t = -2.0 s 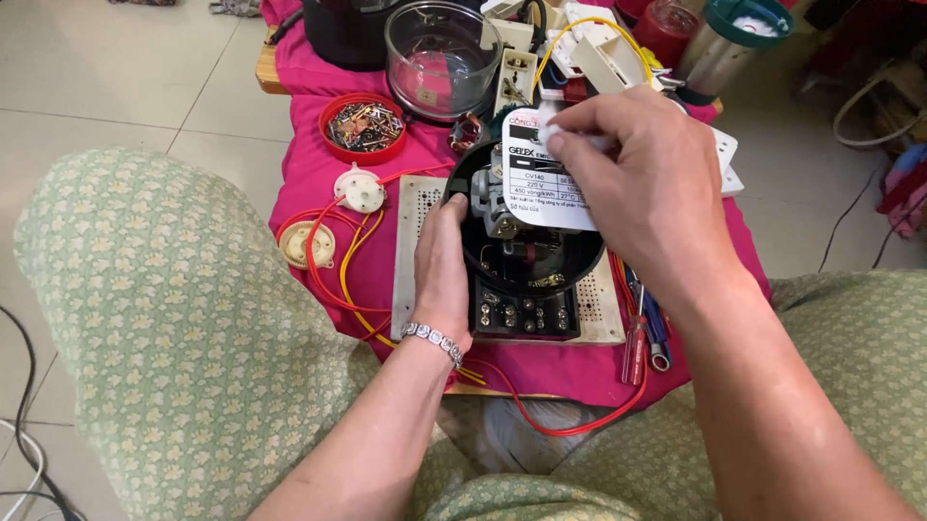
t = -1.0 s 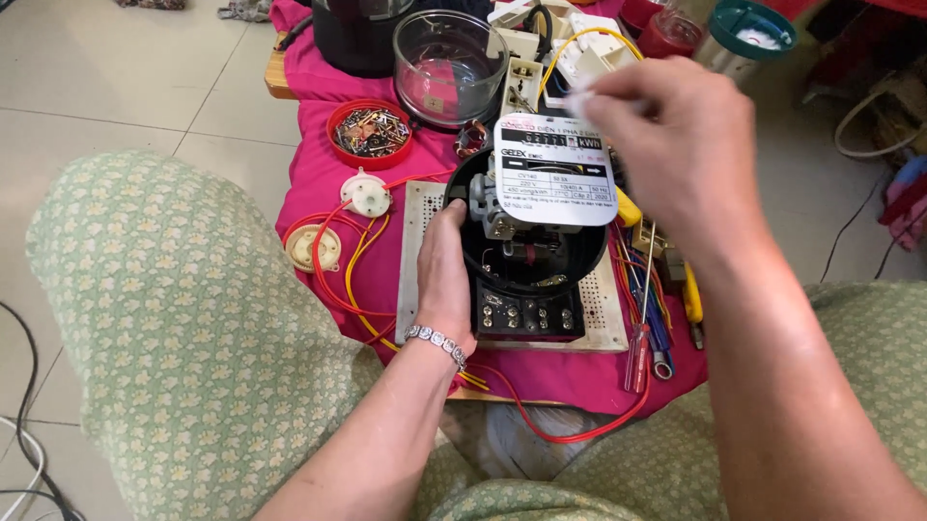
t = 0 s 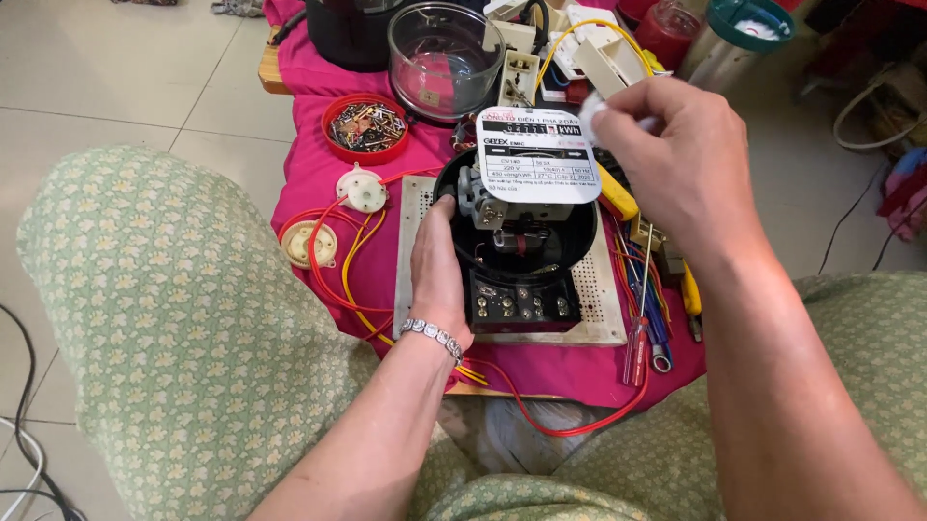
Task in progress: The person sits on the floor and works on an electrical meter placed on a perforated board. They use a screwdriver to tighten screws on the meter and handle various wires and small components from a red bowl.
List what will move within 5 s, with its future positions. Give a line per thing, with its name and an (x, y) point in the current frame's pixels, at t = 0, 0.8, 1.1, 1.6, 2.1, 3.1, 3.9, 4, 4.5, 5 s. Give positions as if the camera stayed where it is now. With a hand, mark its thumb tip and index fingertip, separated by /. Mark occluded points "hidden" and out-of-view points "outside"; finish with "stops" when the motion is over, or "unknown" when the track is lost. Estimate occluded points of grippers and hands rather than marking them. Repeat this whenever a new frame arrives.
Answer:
black electric meter with white faceplate: (524, 220) (539, 245) (536, 247) (536, 247) (536, 248) (536, 250) (531, 240) stops
white cotton wad: (592, 116) hidden hidden hidden hidden hidden (617, 180) (612, 180) (608, 177) (633, 149)
left hand: (439, 205)/(459, 196) (468, 196)/(469, 214) (453, 212)/(495, 224) (452, 213)/(491, 226) (452, 214)/(488, 226) (455, 213)/(491, 222) (466, 193)/(459, 210) (465, 193)/(458, 210) (449, 206)/(483, 215) (446, 207)/(474, 215)
right hand: (602, 117)/(608, 119) (548, 132)/(559, 141) (544, 142)/(554, 145) (541, 145)/(555, 146) (541, 146)/(553, 146) (538, 135)/(532, 143) (563, 145)/(571, 155) (558, 148)/(566, 154) (550, 144)/(562, 143) (633, 169)/(613, 149)

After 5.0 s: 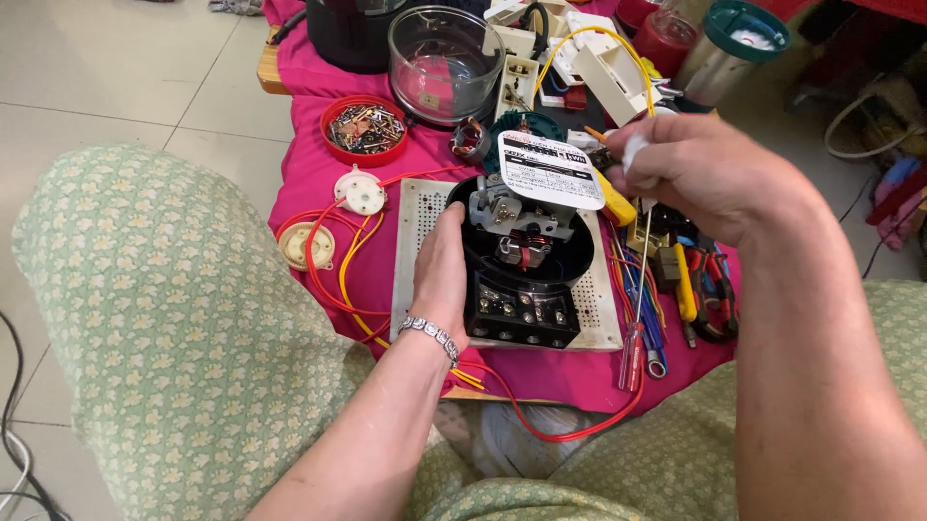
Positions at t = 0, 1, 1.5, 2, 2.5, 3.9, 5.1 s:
black electric meter with white faceplate: (527, 240) (519, 229) (518, 227) (507, 222) (511, 215) (509, 217) (433, 182)
white cotton wad: (634, 152) (575, 169) (596, 172) (591, 176) hidden (536, 264) (760, 224)
left hand: (448, 208)/(475, 216) (443, 201)/(476, 207) (438, 202)/(473, 203) (426, 204)/(465, 201) (448, 177)/(432, 182) (463, 187)/(437, 178) (375, 194)/(412, 178)
right hand: (635, 172)/(615, 152) (571, 178)/(560, 168) (593, 181)/(586, 175) (603, 181)/(599, 164) (567, 236)/(558, 236) (550, 248)/(543, 266) (774, 231)/(786, 228)

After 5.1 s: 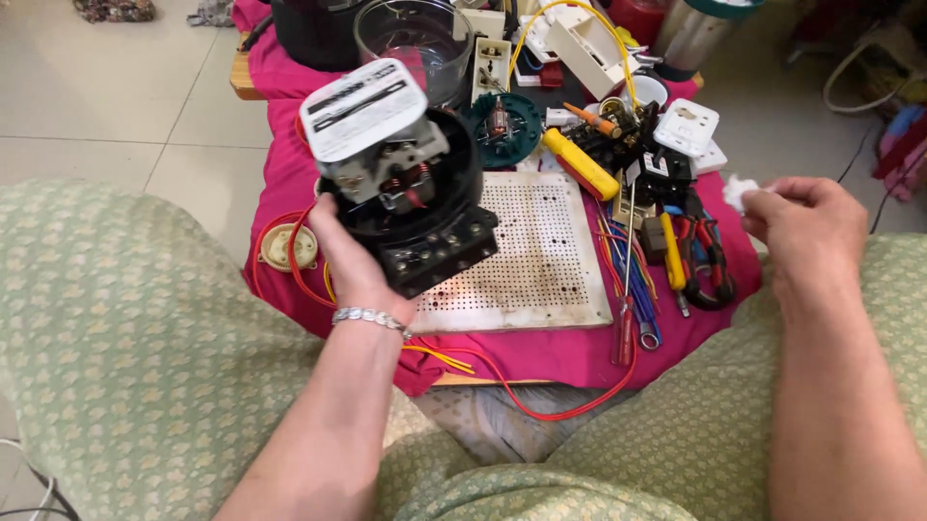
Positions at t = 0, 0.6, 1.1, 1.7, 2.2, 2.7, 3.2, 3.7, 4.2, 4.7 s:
black electric meter with white faceplate: (398, 177) (391, 182) (404, 182) (445, 193) (529, 210) (528, 231) stops
white cotton wad: (740, 191) (674, 205) (667, 204) (667, 204) (667, 204) (667, 204) (667, 204) (667, 204) (667, 204) hidden
red-handled screwdriver: (627, 287) (627, 287) (627, 287) (627, 287) (627, 287) (627, 287) (627, 287) (627, 287) (627, 287) (645, 91)
left hand: (335, 194)/(377, 174) (326, 197)/(365, 181) (334, 193)/(372, 177) (369, 167)/(394, 175) (450, 182)/(452, 184) (390, 198)/(381, 186) (376, 221)/(365, 205) (399, 226)/(392, 205) (392, 222)/(388, 209) (358, 185)/(356, 186)
right hand: (754, 197)/(767, 193) (694, 205)/(701, 200) (709, 206)/(710, 202) (536, 162)/(515, 193) (584, 196)/(582, 226) (589, 204)/(577, 243) (580, 211)/(587, 245) (607, 191)/(597, 213) (614, 256)/(633, 265) (655, 155)/(648, 171)

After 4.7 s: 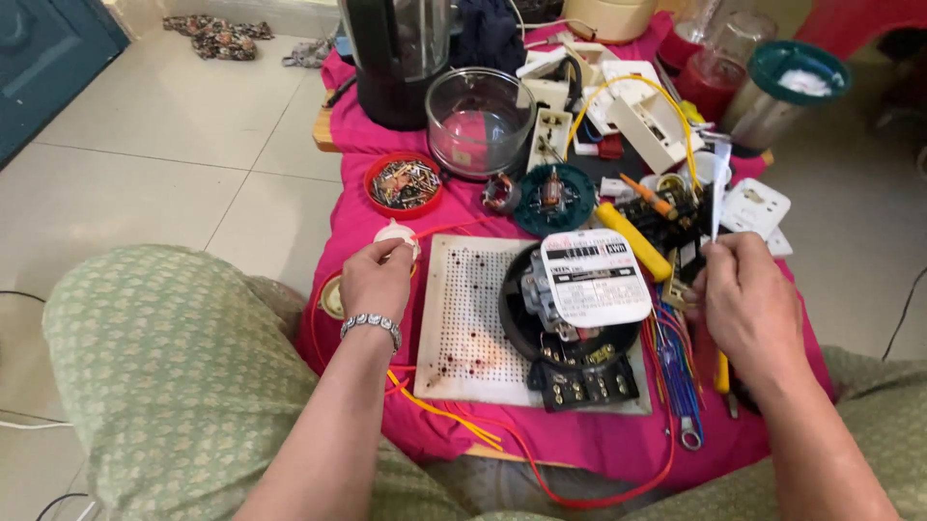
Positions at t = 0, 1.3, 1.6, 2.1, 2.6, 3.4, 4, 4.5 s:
red-handled screwdriver: (714, 246) (588, 211) (589, 214) (586, 220) (583, 224) (580, 226) (586, 220) (602, 210)
small metal screw: hidden hidden hidden hidden hidden (372, 193) (380, 172) (409, 183)
left hand: (406, 250)/(403, 248) (381, 212)/(378, 212) (378, 212)/(379, 215) (381, 210)/(380, 213) (373, 205)/(370, 216) (380, 202)/(380, 192) (368, 162)/(377, 155) (398, 177)/(402, 176)
right hand: (717, 251)/(708, 263) (625, 242)/(608, 222) (625, 246)/(608, 228) (624, 245)/(608, 233) (622, 248)/(605, 236) (617, 244)/(604, 237) (611, 260)/(601, 245) (637, 239)/(623, 218)

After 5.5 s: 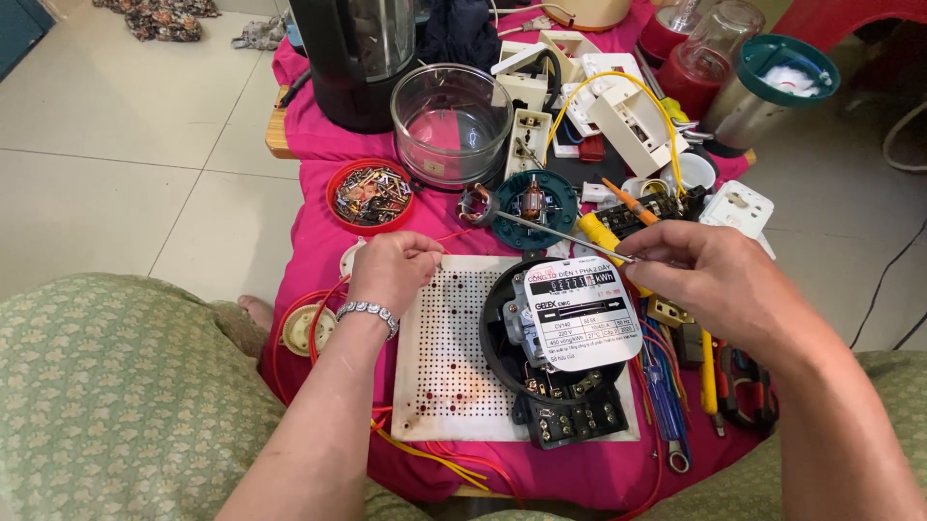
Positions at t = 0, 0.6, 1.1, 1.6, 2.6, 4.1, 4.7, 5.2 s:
red-handled screwdriver: (598, 247) (587, 236) (535, 234) (526, 230) (482, 204) (462, 169) (443, 164) (452, 157)
right hand: (638, 277)/(628, 256) (619, 255)/(611, 242) (565, 240)/(560, 226) (555, 231)/(550, 222) (509, 178)/(511, 174) (445, 149)/(474, 146) (446, 164)/(447, 129) (462, 159)/(447, 109)

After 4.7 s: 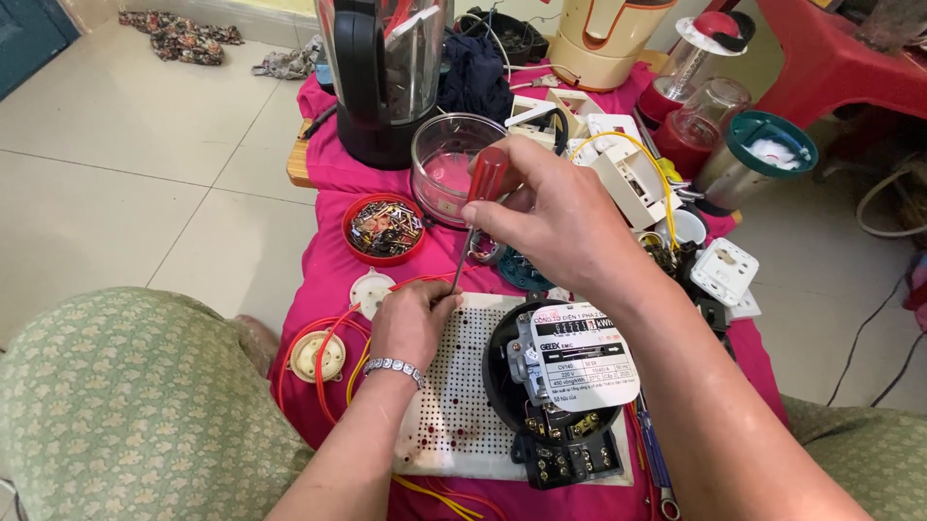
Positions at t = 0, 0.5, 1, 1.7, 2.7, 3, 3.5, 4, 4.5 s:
right hand: (478, 217)/(481, 186) (492, 214)/(481, 168) (482, 217)/(488, 175) (474, 230)/(470, 191) (477, 230)/(476, 193) (473, 231)/(475, 197) (456, 237)/(468, 207) (468, 238)/(465, 214) (471, 256)/(466, 252)

